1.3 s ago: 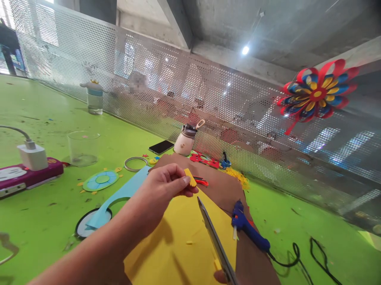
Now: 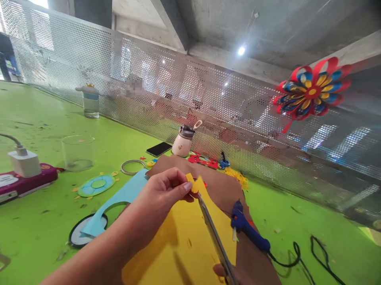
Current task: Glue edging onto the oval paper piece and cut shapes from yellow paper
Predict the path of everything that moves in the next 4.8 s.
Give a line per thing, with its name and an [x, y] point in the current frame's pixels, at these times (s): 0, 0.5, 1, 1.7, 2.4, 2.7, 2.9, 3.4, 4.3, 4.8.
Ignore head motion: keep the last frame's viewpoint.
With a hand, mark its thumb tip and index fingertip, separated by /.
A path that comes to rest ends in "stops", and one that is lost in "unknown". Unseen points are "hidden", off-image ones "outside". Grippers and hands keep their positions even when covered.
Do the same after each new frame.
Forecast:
small yellow paper piece: [192, 183] [192, 181] [181, 166] [202, 233] [204, 216] [216, 248] [229, 284] [194, 224] [189, 216] [183, 214]
scissors with red and yellow handles: hidden hidden hidden [200, 284] outside outside outside outside outside outside
large yellow paper sheet: [182, 241] [182, 241] [188, 259] [195, 281] outside [210, 283] outside [217, 276] [201, 282] [201, 282]
blue hot glue gun: [244, 224] [244, 224] [244, 224] [244, 224] [244, 224] [244, 224] [244, 224] [244, 224] [245, 222] [245, 216]
left hand: [197, 184]/[192, 192] [196, 181]/[193, 187] [183, 171]/[182, 174] [205, 244]/[199, 247] [212, 224]/[204, 228] [223, 261]/[217, 262] outside [198, 227]/[198, 228] [197, 221]/[187, 215] [191, 218]/[181, 217]

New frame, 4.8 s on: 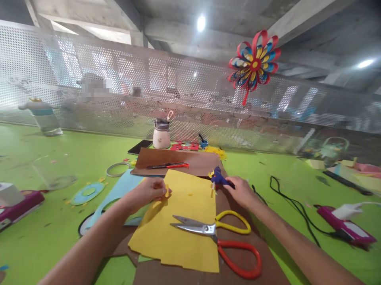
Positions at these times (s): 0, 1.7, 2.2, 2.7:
small yellow paper piece: [166, 191] [165, 185] [170, 173] [170, 173]
blue hot glue gun: [220, 179] [190, 188] stops
left hand: [172, 191]/[165, 194] [169, 183]/[163, 187] [173, 174]/[169, 177] [171, 172]/[167, 178]

